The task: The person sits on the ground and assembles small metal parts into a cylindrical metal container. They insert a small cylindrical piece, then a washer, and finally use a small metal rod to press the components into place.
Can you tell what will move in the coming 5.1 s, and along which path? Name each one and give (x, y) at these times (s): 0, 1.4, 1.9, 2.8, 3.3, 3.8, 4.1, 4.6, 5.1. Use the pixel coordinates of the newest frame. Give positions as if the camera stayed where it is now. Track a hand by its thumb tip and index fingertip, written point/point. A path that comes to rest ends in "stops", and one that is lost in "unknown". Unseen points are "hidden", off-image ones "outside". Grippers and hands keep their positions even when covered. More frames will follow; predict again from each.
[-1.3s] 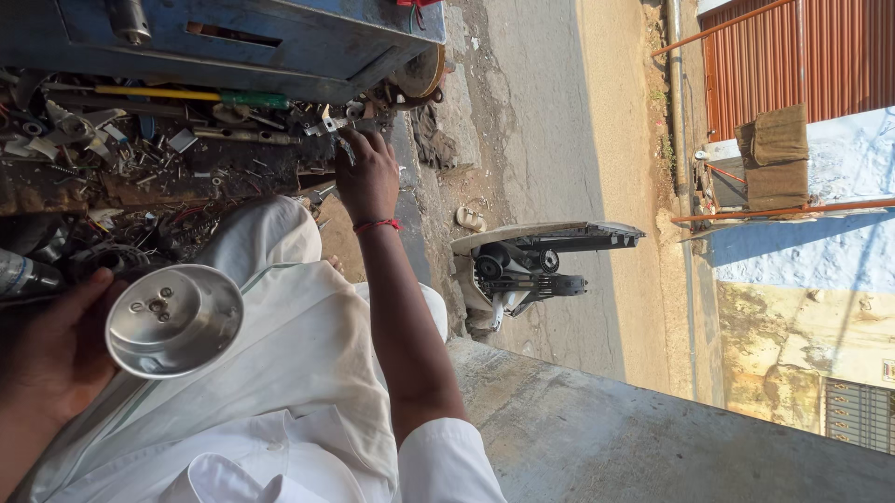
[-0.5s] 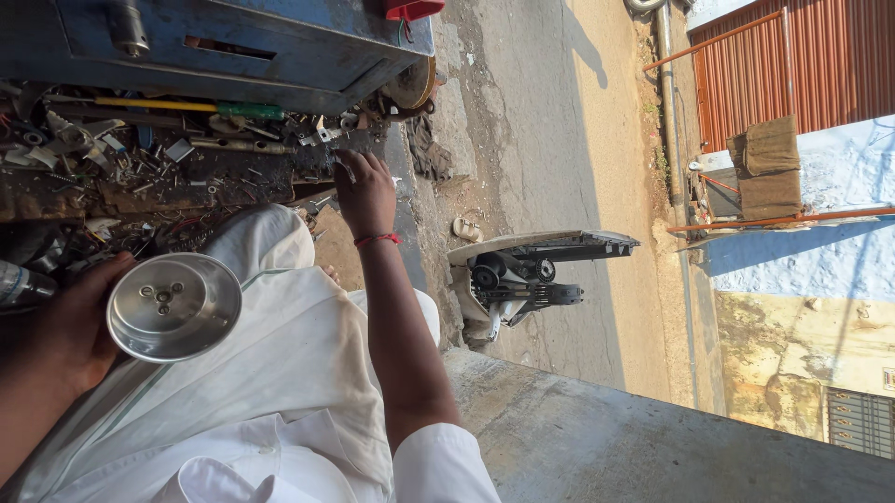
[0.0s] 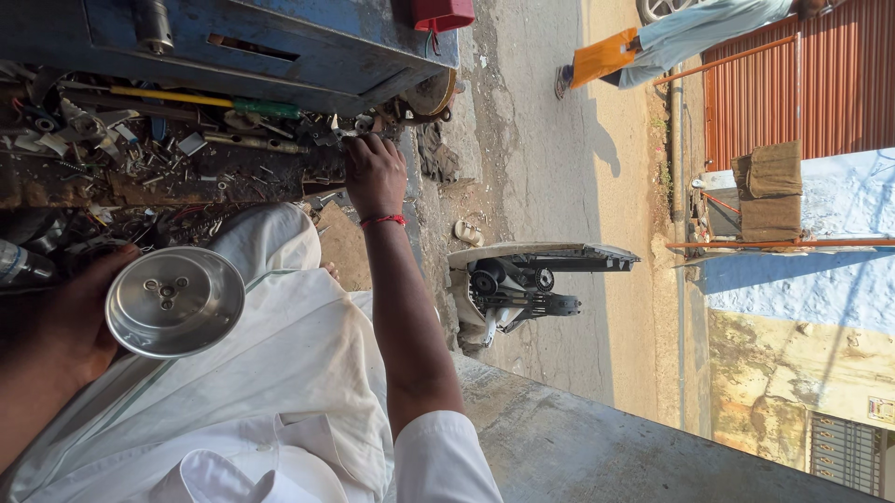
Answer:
steel mixer jar with black base: (173, 302) (243, 284) (248, 284) (251, 283) (259, 284) (260, 293) stops
small metal mixer blade: (338, 133) (229, 307) (231, 307) (236, 305) hidden hidden hidden hidden hidden
left hand: (127, 256)/(154, 271) (181, 243)/(206, 243) (189, 241)/(215, 251) (190, 243)/(213, 251) (197, 246)/(220, 251) (194, 254)/(220, 257) (199, 256)/(221, 257) stops
right hand: (348, 150)/(347, 144) (273, 311)/(266, 304) (260, 299)/(252, 285) (269, 292)/(269, 278) (248, 313)/(239, 297) (257, 334)/(233, 319) (267, 330)/(243, 313) (265, 314)/(250, 303) (250, 315)/(249, 301)

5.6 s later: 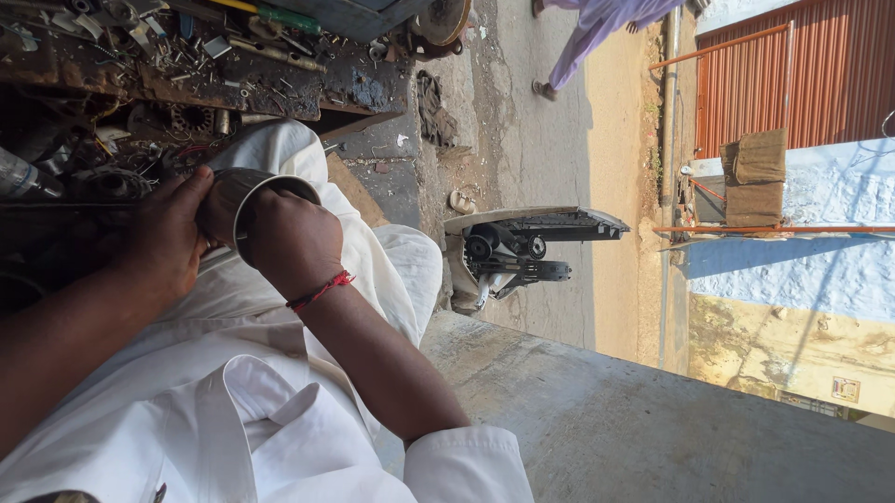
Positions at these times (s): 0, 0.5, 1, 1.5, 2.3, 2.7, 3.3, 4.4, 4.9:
steel mixer jar with black base: (259, 214) (215, 211) (217, 209) (228, 211) (230, 208) (239, 209) (207, 224) (194, 215) (211, 220)
small metal mixer blade: hidden (227, 204) (228, 204) (277, 210) (256, 216) (354, 188) (327, 97) (293, 75) (293, 75)
left hand: (201, 173)/(219, 181) (156, 165)/(200, 169) (154, 159)/(192, 167) (167, 163)/(186, 177) (177, 163)/(193, 171) (172, 164)/(188, 175) (142, 186)/(173, 193) (122, 174)/(166, 180) (139, 157)/(176, 167)
right hand: (252, 225)/(264, 215) (298, 211)/(296, 198) (305, 208)/(304, 197) (276, 211)/(269, 190) (253, 214)/(234, 188) (346, 183)/(341, 173) (335, 115)/(333, 106) (325, 101)/(314, 101) (295, 245)/(263, 168)

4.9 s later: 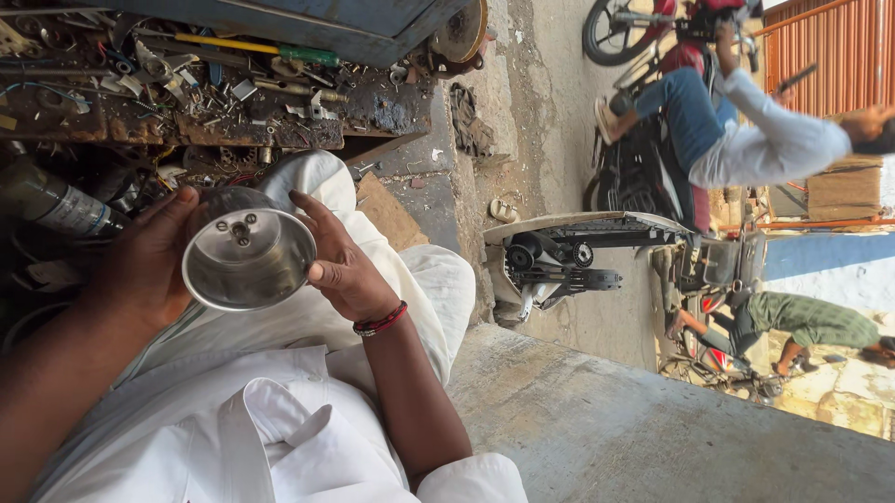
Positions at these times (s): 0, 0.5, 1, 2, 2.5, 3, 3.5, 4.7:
steel mixer jar with black base: (246, 251) (248, 283) (240, 264) (215, 267) (221, 264) (227, 262) (224, 250) (218, 280)
black coupler with metal shaft: hidden hidden (275, 245) (265, 275) (280, 270) (291, 270) (301, 266) (362, 225)
left hand: (185, 195)/(217, 202) (214, 215)/(263, 200) (168, 211)/(249, 225) (175, 223)/(236, 218) (177, 224)/(234, 217) (186, 220)/(234, 211) (171, 210)/(215, 193) (165, 237)/(234, 229)
right hand: (319, 276)/(294, 199) (284, 360)/(317, 248) (261, 310)/(281, 300) (282, 300)/(260, 269) (291, 293)/(276, 277) (307, 294)/(293, 280) (305, 277)/(306, 269) (381, 232)/(381, 224)

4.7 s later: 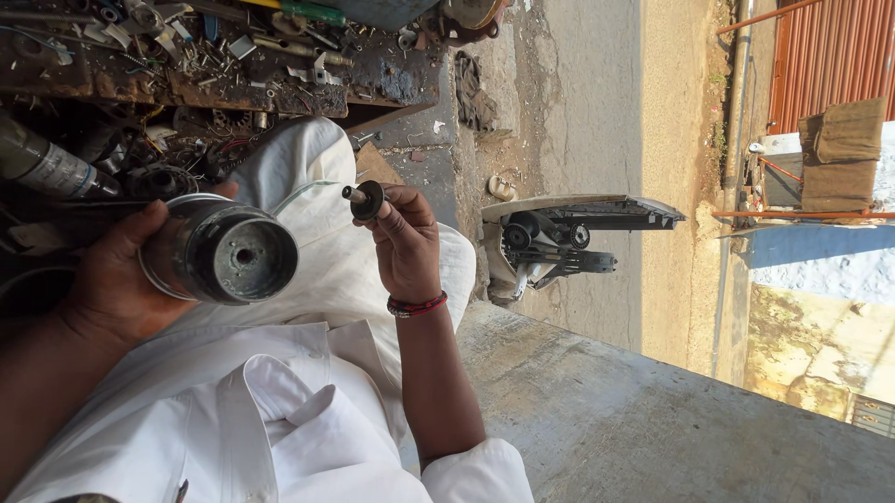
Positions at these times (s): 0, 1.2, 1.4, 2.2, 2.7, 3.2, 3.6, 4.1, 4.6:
steel mixer jar with black base: (214, 250) (275, 303) stops
black coupler with metal shaft: (365, 200) (292, 216) (291, 218) (280, 214) (297, 217) (304, 218) (294, 222) (290, 225) (287, 227)
left hand: (157, 203)/(230, 197) (277, 237)/(274, 194) (277, 226)/(278, 206) (269, 194)/(246, 211) (294, 224)/(290, 211) (291, 225)/(291, 211) (274, 230)/(277, 213) (265, 239)/(276, 218) (264, 238)/(267, 220)
right hand: (385, 208)/(384, 199) (316, 219)/(311, 213) (312, 222)/(308, 214) (301, 218)/(298, 210) (315, 229)/(307, 197) (296, 241)/(300, 197) (290, 251)/(299, 199) (285, 252)/(287, 202) (282, 253)/(286, 200)

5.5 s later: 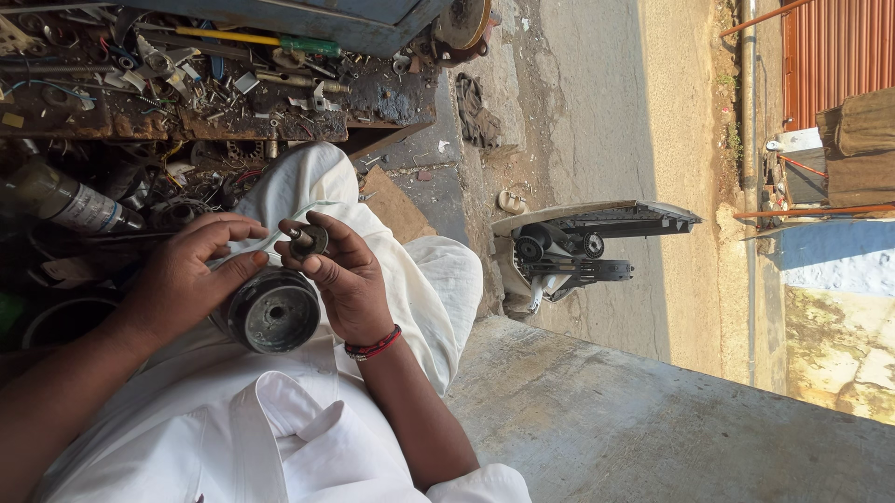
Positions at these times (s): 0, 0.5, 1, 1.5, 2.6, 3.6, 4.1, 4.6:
steel mixer jar with black base: (266, 305) (257, 296) (264, 302) (275, 303) (285, 307) (296, 318) (292, 312) (279, 299)
black coupler with metal shaft: (308, 242) (327, 252) (325, 299) (322, 310) (327, 314) (327, 327) (320, 324) (332, 312)
left hand: (259, 260)/(259, 237) (243, 246)/(264, 251) (255, 246)/(270, 252) (268, 249)/(275, 248) (290, 252)/(287, 250) (297, 269)/(287, 270) (280, 267)/(274, 260) (247, 274)/(256, 290)
right hand: (312, 261)/(311, 216) (326, 277)/(334, 229) (316, 330)/(324, 273) (316, 338)/(311, 292) (316, 334)/(321, 295) (323, 340)/(321, 328) (315, 335)/(318, 326) (330, 324)/(332, 315)

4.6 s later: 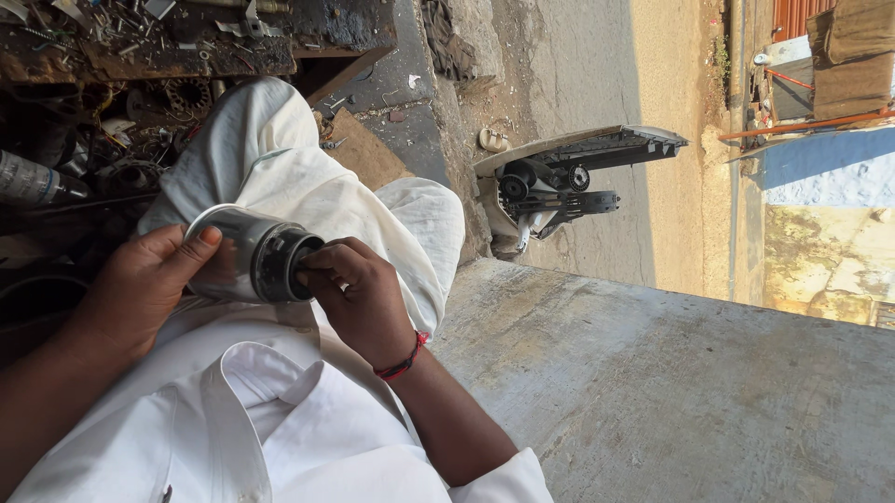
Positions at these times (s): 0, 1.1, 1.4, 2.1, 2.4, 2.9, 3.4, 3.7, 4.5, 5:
steel mixer jar with black base: (246, 257) (389, 320) (375, 316) (344, 287) (339, 284) (328, 280) (192, 213) (184, 187) outside outside
black coupler with metal shaft: (306, 265) hidden hidden hidden hidden hidden (351, 216) (378, 207) (394, 197) (394, 199)
left hand: (210, 235)/(224, 251) (382, 398)/(405, 372) (372, 388)/(393, 366) (336, 358)/(364, 334) (327, 352)/(349, 334) (328, 351)/(352, 332) (188, 227)/(192, 217) (139, 175)/(159, 177) (52, 134)/(9, 157) (60, 91)/(21, 100)
right hand: (305, 279)/(306, 269) (422, 279)/(423, 279) (410, 279)/(413, 275) (379, 254)/(376, 252) (377, 246)/(377, 243) (376, 246)/(382, 241) (367, 226)/(367, 214) (390, 218)/(390, 206) (402, 206)/(404, 198) (402, 208)/(404, 199)

